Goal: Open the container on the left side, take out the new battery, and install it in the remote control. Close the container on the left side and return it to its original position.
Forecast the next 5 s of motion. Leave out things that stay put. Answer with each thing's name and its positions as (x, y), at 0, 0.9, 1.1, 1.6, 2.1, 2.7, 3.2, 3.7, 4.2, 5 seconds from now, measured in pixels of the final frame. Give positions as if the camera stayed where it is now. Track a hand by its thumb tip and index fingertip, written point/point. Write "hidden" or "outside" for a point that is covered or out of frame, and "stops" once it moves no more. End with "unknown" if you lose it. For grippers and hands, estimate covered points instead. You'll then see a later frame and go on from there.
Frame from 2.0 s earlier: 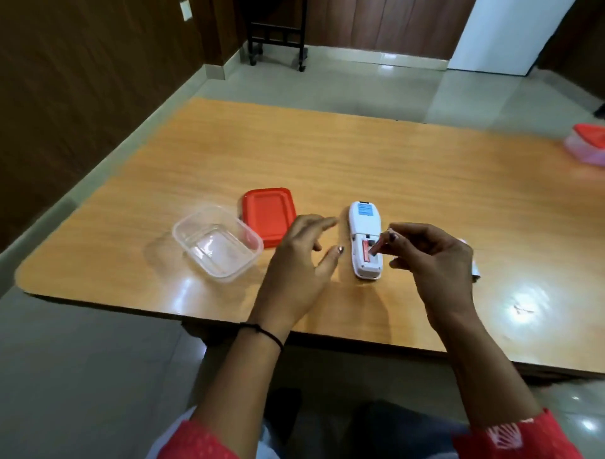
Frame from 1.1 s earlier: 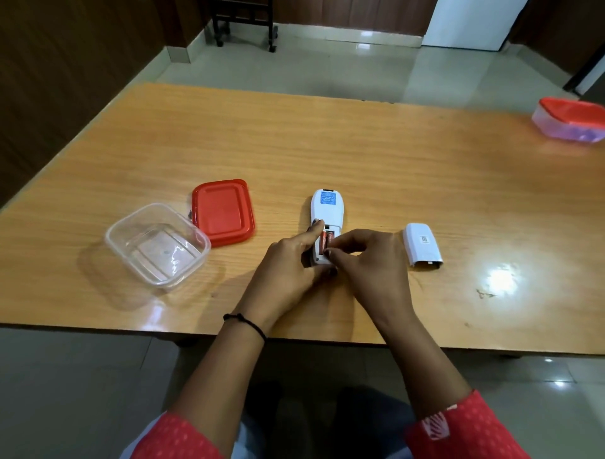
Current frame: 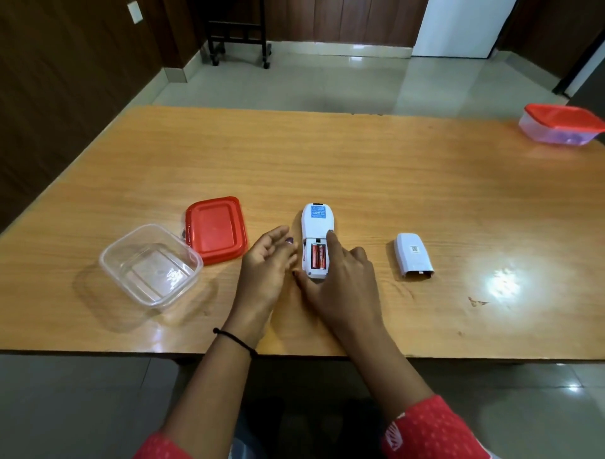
white remote control: (318, 240) (337, 239) (335, 238) (326, 231) (322, 230) (330, 228) (336, 230) (344, 225) (378, 227) (373, 232)
red battery: (322, 256) (347, 259) (344, 259) (343, 250) hidden hidden hidden hidden hidden hidden
white battery cover: (413, 255) (404, 248) (405, 246) (367, 251) (344, 253) (345, 253) (346, 258) (353, 254) hidden hidden
left hand: (291, 241)/(289, 225) (333, 235)/(344, 219) (330, 234)/(341, 218) (323, 231)/(333, 216) (305, 218)/(336, 219) (341, 237)/(338, 212) (344, 236)/(343, 223) (340, 228)/(353, 212) (357, 247)/(352, 217) (136, 238)/(133, 207)
right hand: (297, 265)/(332, 226) (387, 249)/(401, 220) (407, 218)/(404, 209) (366, 247)/(369, 229) (338, 272)/(345, 238) (357, 257)/(359, 234) (351, 256)/(351, 246) (375, 245)/(354, 246) (378, 240)/(392, 228) (220, 238)/(257, 220)

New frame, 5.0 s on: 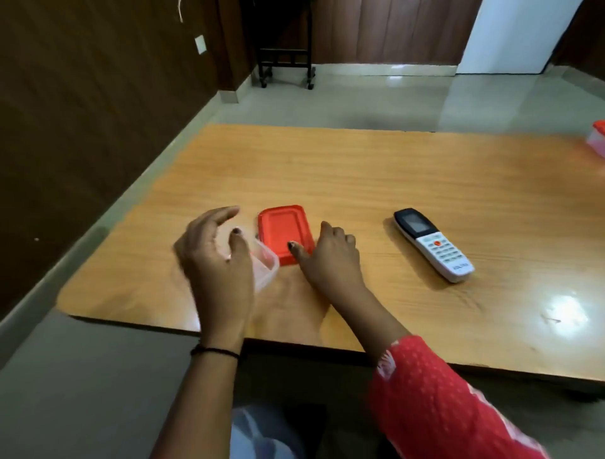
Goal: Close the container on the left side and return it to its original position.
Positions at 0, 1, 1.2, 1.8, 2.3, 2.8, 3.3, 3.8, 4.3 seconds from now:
clear plastic container: (253, 259) (224, 278) (224, 296) (228, 289) hidden hidden hidden hidden hidden
red container lid: (285, 233) (238, 246) (236, 259) (240, 259) (246, 256) (271, 265) (219, 254) (117, 261) (106, 262)
left hand: (236, 234)/(237, 208) (203, 254)/(208, 243) (204, 249)/(210, 246) (216, 260)/(209, 246) (202, 218)/(218, 228) (236, 209)/(248, 237) (152, 209)/(183, 228) (103, 285)/(74, 275) (82, 284)/(33, 276)
right hand: (293, 240)/(323, 226) (240, 282)/(243, 253) (233, 305)/(240, 269) (249, 286)/(243, 260) (290, 252)/(291, 232) (325, 227)/(304, 266) (261, 237)/(252, 254) (156, 253)/(149, 258) (161, 239)/(172, 246)

